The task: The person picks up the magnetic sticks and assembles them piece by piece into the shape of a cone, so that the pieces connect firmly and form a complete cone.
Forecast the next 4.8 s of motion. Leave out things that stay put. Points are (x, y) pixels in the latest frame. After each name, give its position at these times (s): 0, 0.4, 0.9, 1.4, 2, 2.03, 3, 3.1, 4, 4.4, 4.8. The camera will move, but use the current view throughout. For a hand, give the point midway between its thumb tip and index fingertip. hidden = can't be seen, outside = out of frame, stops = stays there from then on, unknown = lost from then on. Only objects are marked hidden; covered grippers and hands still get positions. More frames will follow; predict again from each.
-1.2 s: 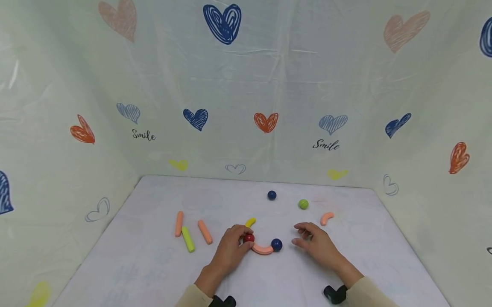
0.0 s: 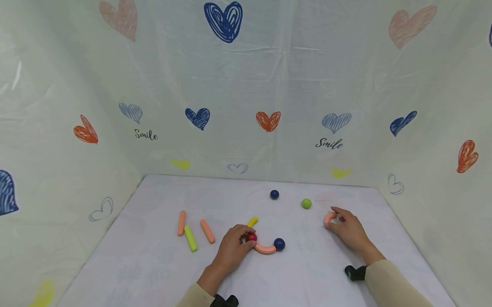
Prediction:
pink curved magnetic stick: (328, 218) (327, 220) (316, 224) (317, 227) (319, 226) (318, 226) (304, 230) (300, 230) (294, 232) stops
left hand: (253, 240) (253, 240) (253, 240) (254, 240) (254, 240) (254, 240) (254, 240) (254, 240) (278, 247) stops
right hand: (329, 218) (329, 222) (322, 229) (315, 229) (314, 231) (315, 231) (300, 231) (296, 232) (288, 235) stops

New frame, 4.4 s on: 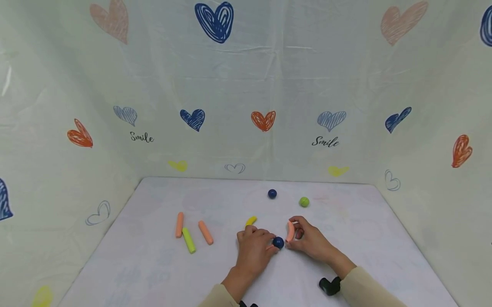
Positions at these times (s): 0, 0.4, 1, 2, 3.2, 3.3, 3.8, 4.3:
red magnetic ball: hidden hidden (252, 232) (252, 231) (252, 236) (252, 237) (254, 244) (254, 244)
pink curved magnetic stick: (291, 231) (289, 232) (288, 232) (288, 232) (284, 227) (283, 227) (278, 227) (277, 227)
left hand: (275, 246) (274, 247) (268, 249) (269, 248) (252, 238) (253, 240) (255, 247) (254, 248)
right hand: (286, 235) (285, 236) (284, 236) (284, 234) (276, 244) stops

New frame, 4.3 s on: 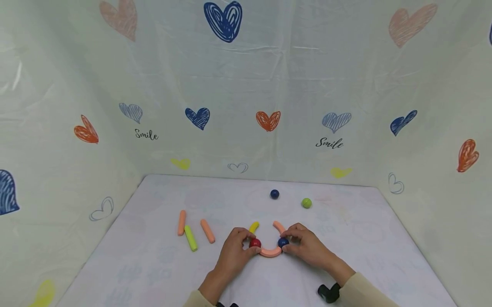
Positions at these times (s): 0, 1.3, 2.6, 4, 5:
green magnetic ball: (307, 203) (307, 203) (305, 203) (276, 211) (263, 220)
left hand: (257, 247) (251, 234) stops
right hand: (279, 245) (280, 242) (309, 203) (274, 214) (260, 224)

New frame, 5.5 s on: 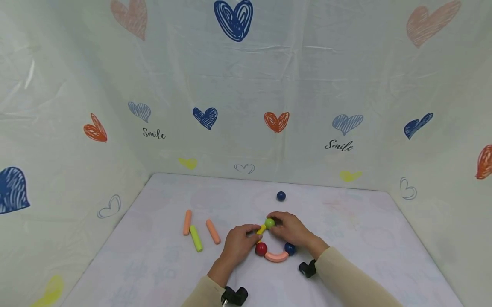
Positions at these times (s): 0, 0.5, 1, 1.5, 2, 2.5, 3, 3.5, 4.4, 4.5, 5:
left hand: (258, 234) (258, 234) (260, 234) (262, 237) (262, 242) (264, 253) (258, 247) (259, 252) (244, 244) (233, 239) (195, 235)
right hand: (266, 226) (271, 224) (285, 231) (283, 233) (286, 236) (287, 251) (283, 252) (284, 248) (285, 242) stops

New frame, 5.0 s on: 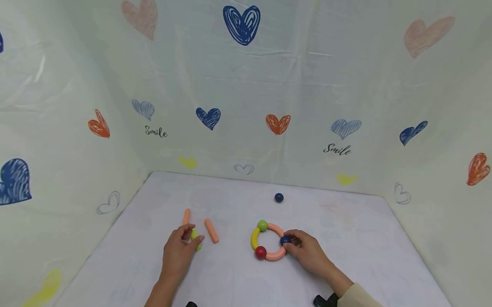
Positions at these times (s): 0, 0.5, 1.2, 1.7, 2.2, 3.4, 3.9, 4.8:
lime green straight magnetic stick: (194, 236) (197, 234) (201, 233) (195, 226) (204, 224) (262, 213) stops
left hand: (194, 234) (194, 237) (194, 236) (189, 230) (201, 229) (259, 216) (261, 217) (260, 225)

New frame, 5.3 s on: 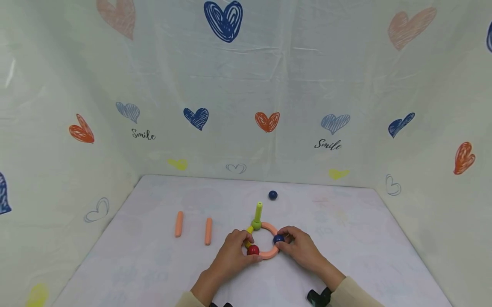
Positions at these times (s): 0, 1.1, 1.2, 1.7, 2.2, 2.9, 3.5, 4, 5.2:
red magnetic ball: (253, 251) (247, 240) stops
pink curved magnetic stick: (269, 255) (260, 252) stops
pink straight magnetic stick: (208, 231) (208, 231) (208, 231) (208, 231) (208, 231) (209, 227) (212, 227) (215, 228) (221, 225)
left hand: (256, 254) (246, 242) (245, 242) (245, 242) (244, 242) (210, 227) (208, 229) (210, 231) (219, 226)

